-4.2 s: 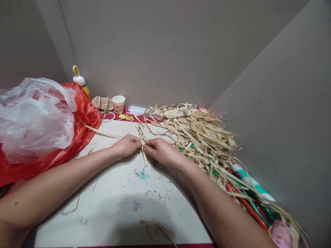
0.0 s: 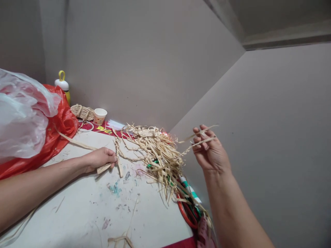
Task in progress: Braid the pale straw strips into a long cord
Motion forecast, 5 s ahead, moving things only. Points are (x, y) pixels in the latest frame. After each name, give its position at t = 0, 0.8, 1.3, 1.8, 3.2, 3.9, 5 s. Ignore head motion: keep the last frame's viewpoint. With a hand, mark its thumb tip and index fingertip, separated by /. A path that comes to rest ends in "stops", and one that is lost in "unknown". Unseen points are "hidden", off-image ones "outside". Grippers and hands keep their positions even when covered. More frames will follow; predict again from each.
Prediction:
thin twisted straw scrap: (199, 142) (193, 120) (163, 88) hidden hidden hidden hidden
pale straw strip: hidden hidden hidden hidden hidden (180, 155) (176, 168)
right hand: (200, 133)/(202, 128) (200, 119)/(206, 117) (176, 84)/(175, 81) (125, 105)/(125, 106) (172, 152)/(172, 152) (181, 153)/(179, 154) (171, 147)/(172, 147)

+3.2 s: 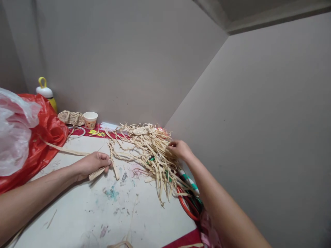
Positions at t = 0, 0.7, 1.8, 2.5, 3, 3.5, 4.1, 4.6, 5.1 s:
pale straw strip: hidden (175, 150) (172, 164) (127, 193) (128, 194) (124, 197) (121, 199) (117, 191) (116, 192)
right hand: (167, 147)/(167, 148) (176, 147)/(175, 148) (164, 143)/(166, 143) (113, 162)/(116, 168) (115, 162)/(117, 168) (114, 163)/(115, 169) (111, 165)/(110, 171) (121, 157)/(121, 159) (108, 158)/(116, 166)

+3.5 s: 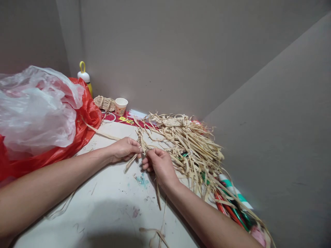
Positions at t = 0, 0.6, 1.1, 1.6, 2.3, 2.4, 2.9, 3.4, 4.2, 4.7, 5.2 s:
pale straw strip: (157, 186) (154, 188) (150, 179) (148, 180) (149, 180) (148, 180) (151, 187) (151, 180) hidden hidden hidden
left hand: (145, 151)/(140, 155) (146, 148)/(141, 154) (146, 149)/(141, 152) (143, 149)/(141, 154) (139, 150)/(134, 154) (140, 149)/(135, 154) (148, 169)/(149, 170) (149, 145)/(151, 148) (144, 147)/(142, 151) (143, 147)/(141, 152) (144, 149)/(140, 153)
right hand: (146, 151)/(147, 156) (142, 152)/(141, 158) (154, 145)/(153, 148) (140, 144)/(148, 154) (140, 148)/(141, 153) (140, 147)/(142, 152) (143, 145)/(141, 149) (147, 143)/(151, 148) (145, 148)/(146, 152) (144, 151)/(149, 157) (143, 149)/(143, 158)

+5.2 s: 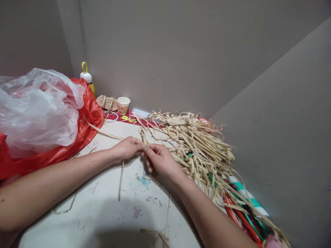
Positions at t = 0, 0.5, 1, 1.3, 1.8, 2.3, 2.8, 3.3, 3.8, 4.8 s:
pale straw strip: hidden hidden hidden hidden (226, 120) (221, 135) (180, 190) (163, 177) (159, 171) (163, 177)
right hand: (144, 148)/(144, 157) (141, 157)/(142, 161) (173, 126)/(178, 136) (205, 137)/(205, 139) (239, 131)/(230, 128) (246, 139)/(246, 132) (196, 193)/(194, 198) (170, 177)/(169, 182) (144, 150)/(149, 153) (146, 153)/(148, 155)

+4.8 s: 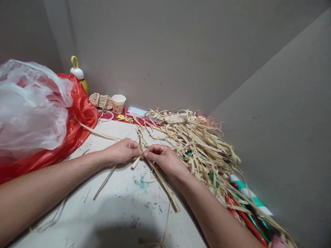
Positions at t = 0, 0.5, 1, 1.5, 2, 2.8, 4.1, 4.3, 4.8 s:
pale straw strip: (162, 180) (159, 184) (140, 190) (143, 191) (132, 188) (136, 189) hidden hidden hidden
left hand: (147, 153)/(138, 157) (146, 153)/(137, 159) (144, 152)/(141, 161) (144, 150)/(137, 158) (145, 148)/(136, 157) (143, 153)/(136, 161) (148, 170)/(152, 169) (140, 159)/(140, 165) (143, 154)/(142, 159)
right hand: (143, 155)/(145, 156) (145, 154)/(148, 159) (140, 151)/(144, 156) (138, 154)/(142, 156) (142, 150)/(142, 155) (142, 154)/(149, 161) (140, 155)/(148, 160) (142, 155)/(151, 159) (142, 156)/(147, 160)

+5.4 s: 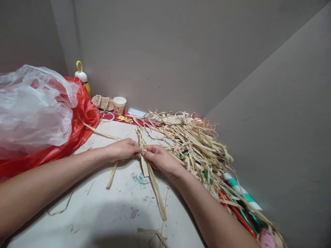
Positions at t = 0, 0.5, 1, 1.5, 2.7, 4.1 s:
left hand: (143, 151)/(138, 155) (143, 152)/(140, 155) (141, 151)/(141, 154) (145, 151)/(135, 154) (142, 153)/(142, 160) (153, 173)/(148, 184)
right hand: (140, 154)/(147, 158) (142, 154)/(144, 160) (145, 153)/(152, 161) (142, 164)/(144, 174) (142, 150)/(146, 160) (143, 153)/(147, 158)

